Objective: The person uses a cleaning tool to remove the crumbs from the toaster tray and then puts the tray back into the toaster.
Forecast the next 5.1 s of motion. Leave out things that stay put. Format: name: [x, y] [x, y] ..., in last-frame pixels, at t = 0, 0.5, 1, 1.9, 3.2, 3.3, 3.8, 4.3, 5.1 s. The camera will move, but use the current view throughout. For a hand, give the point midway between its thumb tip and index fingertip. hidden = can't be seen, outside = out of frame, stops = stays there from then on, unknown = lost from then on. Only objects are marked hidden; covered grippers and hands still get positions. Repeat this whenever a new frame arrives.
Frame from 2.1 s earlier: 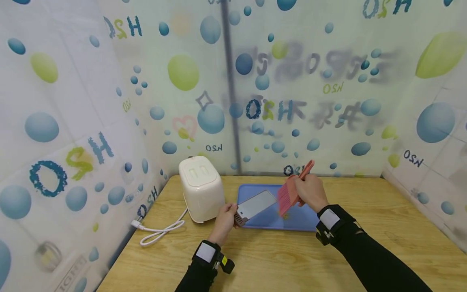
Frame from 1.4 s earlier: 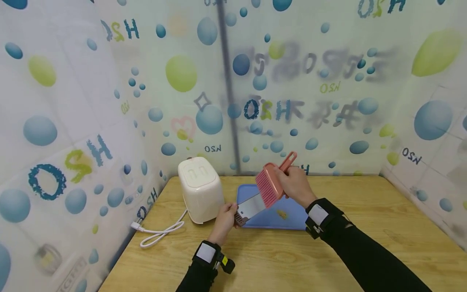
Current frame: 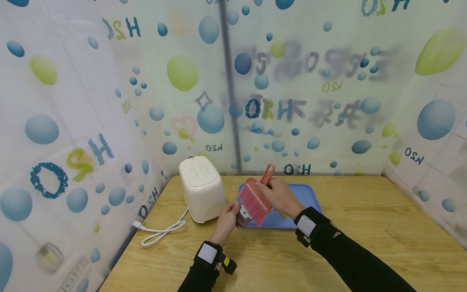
pink hand brush: [258, 196] [262, 195] [267, 193] [274, 189] [283, 188] [284, 187] [286, 189] [289, 191] [294, 192]
metal crumb tray: [244, 215] [246, 212] [249, 211] [252, 209] [255, 208] stops
right hand: [263, 188] [267, 186] [272, 183] [282, 181] [290, 180] [292, 179] [295, 180] [298, 182] [304, 183]

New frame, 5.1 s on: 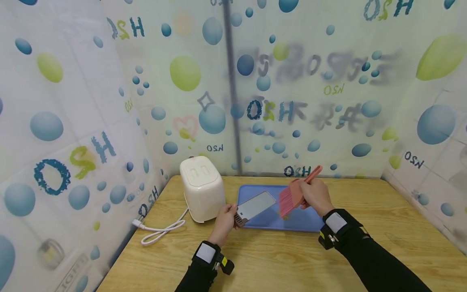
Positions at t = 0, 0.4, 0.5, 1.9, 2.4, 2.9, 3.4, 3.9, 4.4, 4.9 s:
pink hand brush: [295, 193] [299, 192] [303, 191] [364, 217] [365, 229] [362, 229] [366, 230] stops
metal crumb tray: [255, 207] [255, 206] [254, 206] [250, 206] [250, 207] [251, 205] [252, 203] [244, 196] [241, 202] [237, 225]
left hand: [243, 206] [243, 206] [243, 206] [240, 206] [240, 207] [241, 207] [244, 206] [242, 206] [243, 219] [244, 247]
right hand: [305, 184] [310, 182] [314, 181] [378, 223] [384, 238] [365, 224] [282, 218] [254, 214] [257, 218] [258, 238]

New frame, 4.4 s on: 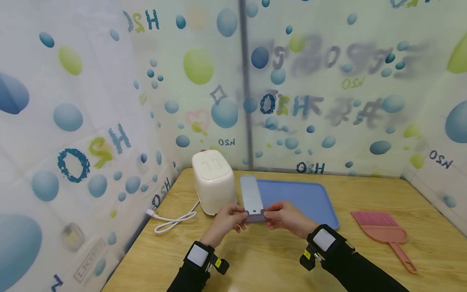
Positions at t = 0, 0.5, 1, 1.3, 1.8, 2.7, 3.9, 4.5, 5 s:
metal crumb tray: [252, 197] [247, 220] [237, 229] [234, 229] [232, 225] [226, 215] [225, 212] [225, 213] hidden
left hand: [254, 214] [254, 242] [245, 251] [241, 252] [237, 243] [226, 224] [218, 208] [216, 212] unknown
right hand: [268, 214] [268, 234] [259, 243] [256, 243] [251, 235] [242, 215] [241, 199] [236, 207] unknown

